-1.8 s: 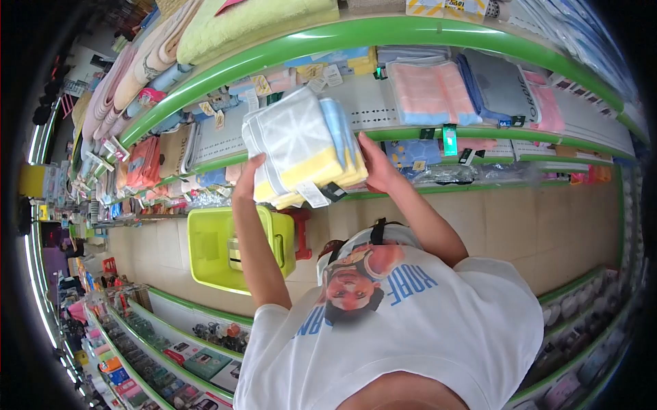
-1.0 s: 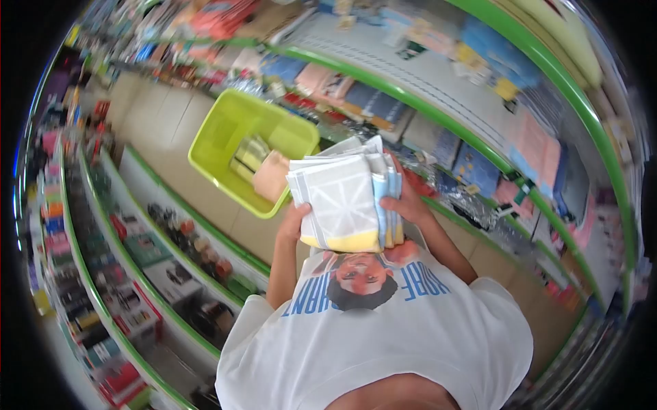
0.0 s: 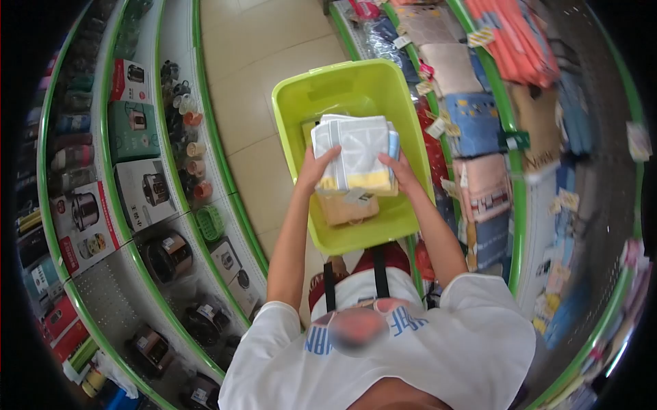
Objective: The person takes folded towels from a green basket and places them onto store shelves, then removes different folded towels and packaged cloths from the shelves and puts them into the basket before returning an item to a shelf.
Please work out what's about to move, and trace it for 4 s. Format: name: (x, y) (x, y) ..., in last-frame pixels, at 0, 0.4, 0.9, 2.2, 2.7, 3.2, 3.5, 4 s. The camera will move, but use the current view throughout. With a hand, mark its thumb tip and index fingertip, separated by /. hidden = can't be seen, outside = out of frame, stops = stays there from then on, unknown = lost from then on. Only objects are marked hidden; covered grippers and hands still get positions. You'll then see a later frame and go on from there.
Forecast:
stack of white, yellow and blue towels: (354, 156) (322, 119) stops
stack of pink towels with blue trim: hidden hidden hidden (511, 351) (512, 358) (463, 334) (394, 295) (378, 207)
left hand: (337, 149)/(326, 144) (320, 124)/(298, 120) (335, 231)/(327, 220) (522, 357)/(522, 345) (518, 375)/(523, 366) (466, 369)/(475, 351) (383, 312)/(382, 292) (355, 220)/(344, 206)
right hand: (380, 156)/(384, 141) (339, 109)/(345, 106) (360, 155)/(370, 152) (477, 384)/(483, 380) (493, 382)/(494, 375) (473, 359)/(472, 342) (413, 328)/(417, 307) (395, 227)/(403, 203)

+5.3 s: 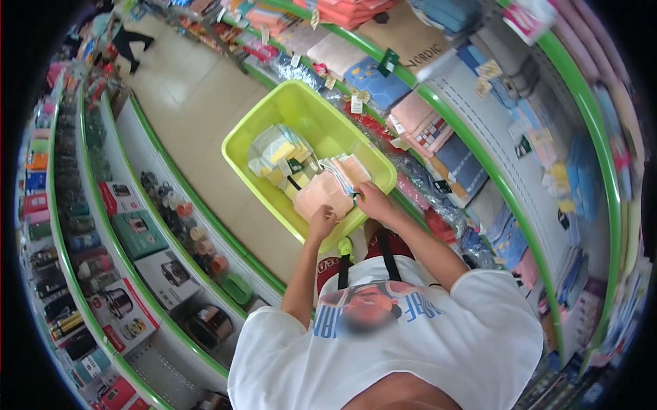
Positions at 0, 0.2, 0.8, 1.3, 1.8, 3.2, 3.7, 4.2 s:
stack of grey and blue Nordic towels: (573, 279) (573, 279) (573, 279) (573, 282) (576, 285) (350, 253) (297, 181) (297, 179)
left hand: (334, 214)/(330, 208) (341, 242)/(339, 231) (486, 280)/(489, 267) (588, 283)/(577, 272) (586, 291)/(582, 277) (333, 259)/(312, 240) (291, 186)/(272, 194) (313, 224)/(304, 220)
right hand: (359, 197)/(357, 189) (380, 232)/(379, 227) (515, 298)/(515, 294) (574, 310)/(572, 308) (573, 310)/(571, 306) (372, 237)/(367, 217) (309, 164)/(311, 162) (316, 162)/(319, 168)

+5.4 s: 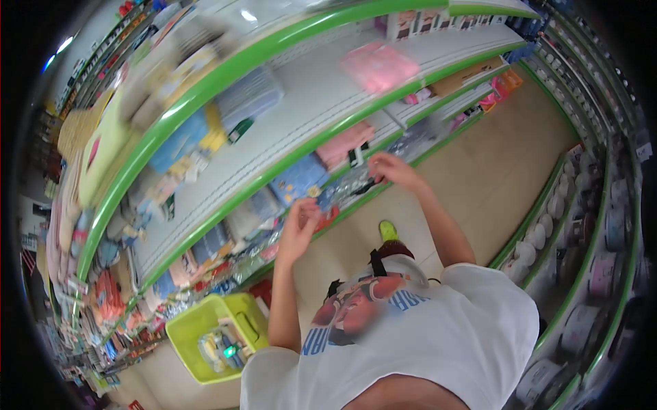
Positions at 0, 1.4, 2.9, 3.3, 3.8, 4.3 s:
pink packaged cloths: (379, 66) (317, 254) (235, 347) (236, 341) stops
left hand: (316, 213)/(313, 200) (306, 274)/(304, 263) (237, 365)/(237, 368) (254, 383)/(255, 381) (236, 389)/(236, 390) (184, 364)/(183, 360)
right hand: (373, 165)/(371, 165) (325, 227)/(312, 224) (228, 339)/(222, 331) (234, 354)/(229, 345) (241, 355)/(237, 352) (253, 357)/(244, 344)

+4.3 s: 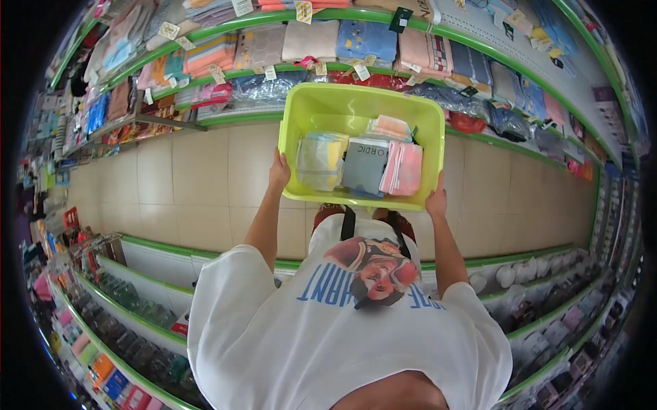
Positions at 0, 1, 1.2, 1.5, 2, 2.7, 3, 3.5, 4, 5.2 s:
stack of white, yellow and blue towels: (321, 161) (328, 153) (328, 154) (328, 156) (327, 163) (327, 154) (325, 138) (400, 161) (452, 233) (557, 193)
left hand: (283, 154)/(276, 147) (340, 180)/(332, 166) (343, 179)/(332, 167) (343, 176)/(332, 169) (351, 187)/(337, 179) (338, 173)/(330, 166) (320, 178)/(318, 172) (318, 156)/(334, 151) (445, 224)/(446, 208) (565, 180)/(555, 166)
right hand: (432, 192)/(445, 172) (328, 140)/(340, 129) (326, 139)/(337, 140) (327, 146)/(333, 145) (330, 163)/(326, 143) (331, 148)/(330, 137) (336, 131)/(331, 113) (427, 169)/(422, 156) (470, 253)/(462, 231) (568, 209)/(558, 201)

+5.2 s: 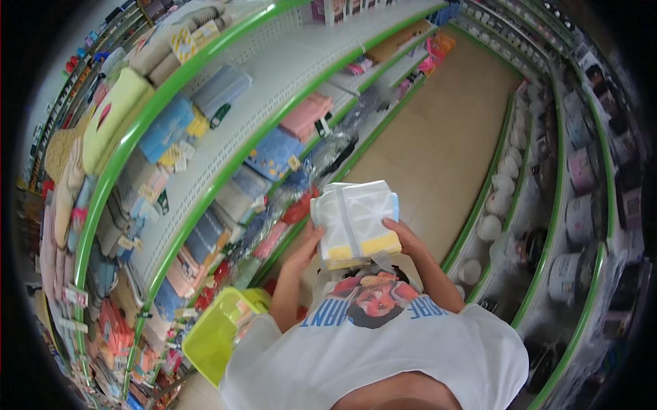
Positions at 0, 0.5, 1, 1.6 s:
stack of white, yellow and blue towels: (356, 221) (333, 39) (322, 35) (324, 33)
left hand: (324, 225)/(316, 213) (311, 36)/(296, 46) (298, 32)/(287, 41) (311, 21)/(291, 31)
right hand: (384, 219)/(376, 214) (360, 29)/(353, 31) (335, 14)/(328, 22) (335, 23)/(331, 23)

